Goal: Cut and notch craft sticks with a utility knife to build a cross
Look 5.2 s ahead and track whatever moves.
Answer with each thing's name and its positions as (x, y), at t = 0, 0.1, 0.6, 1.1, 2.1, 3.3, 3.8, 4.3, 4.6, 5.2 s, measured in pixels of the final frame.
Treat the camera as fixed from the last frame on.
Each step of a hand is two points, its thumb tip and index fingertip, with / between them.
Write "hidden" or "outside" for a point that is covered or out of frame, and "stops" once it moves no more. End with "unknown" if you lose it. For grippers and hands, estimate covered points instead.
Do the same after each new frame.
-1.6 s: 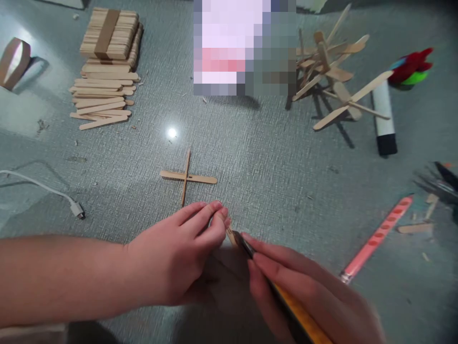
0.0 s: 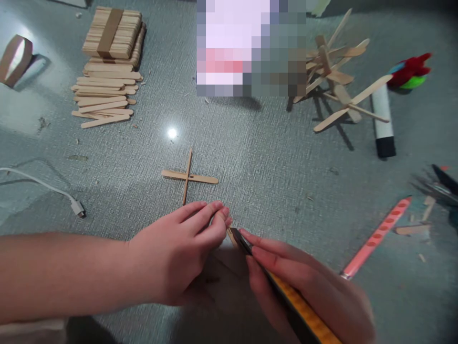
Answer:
yellow and black utility knife: (295, 308) (292, 309) (287, 317) (301, 307) (298, 303) (286, 309) (285, 312) (288, 313) (292, 313) (300, 307)
left hand: (214, 301)/(226, 223) (214, 301)/(226, 223) (213, 282)/(222, 227) (212, 295)/(222, 216) (215, 295)/(225, 220) (216, 289)/(220, 227) (217, 284)/(224, 220) (215, 280)/(222, 223) (214, 282)/(220, 224) (215, 294)/(218, 226)
right hand: (253, 260)/(242, 256) (255, 260)/(244, 257) (248, 270)/(242, 261) (259, 269)/(253, 253) (253, 253)/(249, 248) (252, 250)/(242, 261) (255, 253)/(242, 258) (255, 257)/(246, 266) (258, 258)/(243, 264) (257, 251)/(242, 248)

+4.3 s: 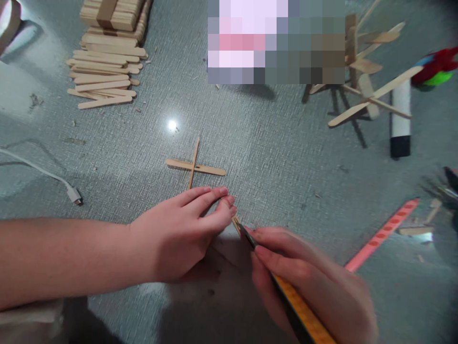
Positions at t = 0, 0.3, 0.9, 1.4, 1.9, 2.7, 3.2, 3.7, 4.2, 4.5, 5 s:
yellow and black utility knife: (295, 309) (298, 308) (307, 303) (298, 301) (292, 308) (298, 302) (293, 310) (308, 308) (303, 303) (297, 305) (298, 309)
left hand: (215, 272)/(225, 215) (214, 273)/(223, 216) (215, 285)/(221, 218) (216, 287)/(217, 224) (222, 275)/(220, 222) (221, 288)/(218, 225) (224, 256)/(221, 223) (225, 278)/(216, 224) (224, 282)/(219, 224) (226, 274)/(221, 223) (221, 252)/(219, 223)
right hand: (260, 251)/(252, 260) (263, 252)/(249, 257) (262, 245)/(248, 242) (255, 246)/(245, 248) (255, 258)/(248, 261) (256, 250)/(245, 246) (252, 252)/(250, 267) (259, 257)/(250, 252) (256, 252)/(245, 244) (256, 250)/(245, 248) (258, 256)/(250, 254)

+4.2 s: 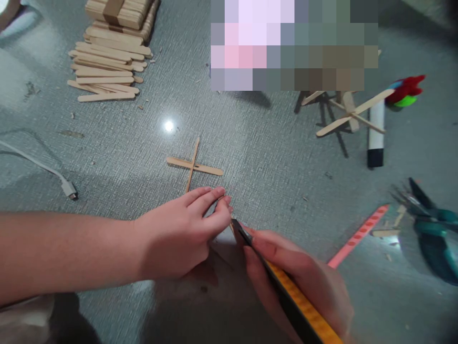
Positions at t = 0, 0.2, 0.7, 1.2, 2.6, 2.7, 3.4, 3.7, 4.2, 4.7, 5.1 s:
yellow and black utility knife: (292, 296) (287, 298) (287, 302) (369, 300) (361, 333) (345, 322) (307, 304) (299, 303) (295, 301) (296, 302) (285, 308)
wooden craft stick: (232, 226) (232, 227) (231, 227) (227, 231) (237, 236) (236, 237) (231, 236) stops
clear plastic triangle ruler: (215, 254) (215, 254) (215, 254) (213, 251) (213, 264) (216, 259) stops
left hand: (218, 280)/(214, 224) (220, 272)/(216, 222) (216, 250)/(215, 222) (224, 261)/(239, 213) (217, 261)/(230, 231) (219, 271)/(229, 230) (208, 244)/(227, 227) (214, 240)/(230, 227) (216, 239)/(231, 227) stops
right hand: (250, 250)/(240, 242) (249, 248)/(240, 245) (251, 254)/(245, 251) (311, 260)/(329, 255) (270, 254)/(262, 247) (265, 253)/(256, 248) (258, 257)/(254, 250) (254, 260)/(252, 256) (253, 259)/(250, 255) (256, 260)/(252, 255) (249, 263)/(243, 260)

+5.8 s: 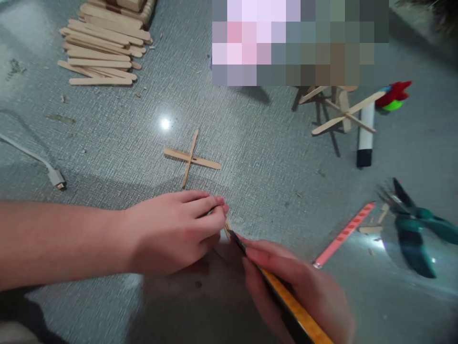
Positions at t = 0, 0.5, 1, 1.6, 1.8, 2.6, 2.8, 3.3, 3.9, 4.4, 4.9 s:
yellow and black utility knife: (285, 304) (290, 297) (286, 301) (305, 313) (297, 304) (286, 314) (292, 313) (299, 304) (297, 305) (295, 303) (292, 303)
left hand: (208, 246)/(214, 228) (208, 250)/(215, 229) (212, 257)/(218, 229) (209, 267)/(213, 230) (209, 270)/(216, 229) (214, 241)/(218, 226) (214, 242)/(215, 226) (212, 268)/(216, 227) (216, 265)/(217, 229) (216, 266)/(216, 229) (214, 269)/(216, 228)
right hand: (247, 257)/(244, 255) (251, 248)/(245, 249) (249, 252)/(242, 251) (257, 258)/(251, 258) (252, 254)/(246, 252) (252, 256)/(247, 261) (252, 258)/(247, 261) (252, 252)/(250, 249) (251, 252)/(245, 246) (250, 248)/(244, 245) (249, 252)/(244, 250)

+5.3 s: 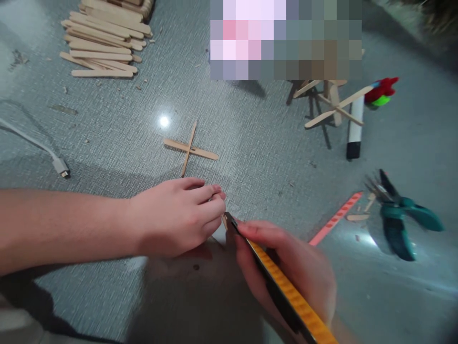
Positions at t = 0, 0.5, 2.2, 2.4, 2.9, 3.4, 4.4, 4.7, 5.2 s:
yellow and black utility knife: (279, 287) hidden (303, 199) stops
pink pencil: (336, 220) (336, 220) (336, 220) (308, 219) (351, 220) (238, 241) (235, 238) (235, 239) (296, 270)
wooden craft stick: (225, 221) (225, 220) (212, 206) (212, 206) (217, 203) (202, 222) (210, 224) (203, 221) (203, 219)
clear plastic triangle ruler: (210, 241) (210, 241) (170, 218) (185, 232) (188, 223) (168, 203) (176, 205) (177, 210) (191, 211)
left hand: (215, 249)/(214, 215) (215, 255)/(208, 215) (169, 250)/(182, 240) (174, 249)/(191, 243) (194, 218)/(206, 206) (167, 225)/(176, 214) (177, 237)/(194, 215) (178, 252)/(195, 232) (187, 253)/(200, 238)

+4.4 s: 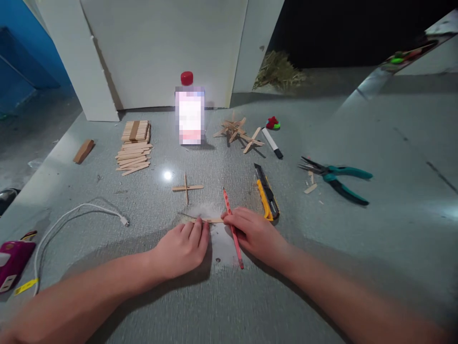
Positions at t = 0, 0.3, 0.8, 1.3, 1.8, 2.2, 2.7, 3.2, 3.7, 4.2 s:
pink pencil: (233, 228) (234, 229) (251, 223) (252, 221) (263, 229) (260, 238) stops
wooden craft stick: (213, 221) (208, 220) (204, 215) (209, 205) (210, 208) stops
clear plastic triangle ruler: (194, 221) (195, 223) (204, 223) (209, 224) stops
left hand: (201, 240)/(207, 225) (204, 248)/(211, 234) (210, 248)/(216, 238) (209, 236)/(214, 233) (207, 235)/(212, 230) stops
right hand: (230, 225)/(222, 229) (230, 226)/(222, 231) (231, 209)/(220, 216) (237, 213)/(218, 213) (226, 220)/(230, 223) (226, 223)/(235, 227) stops

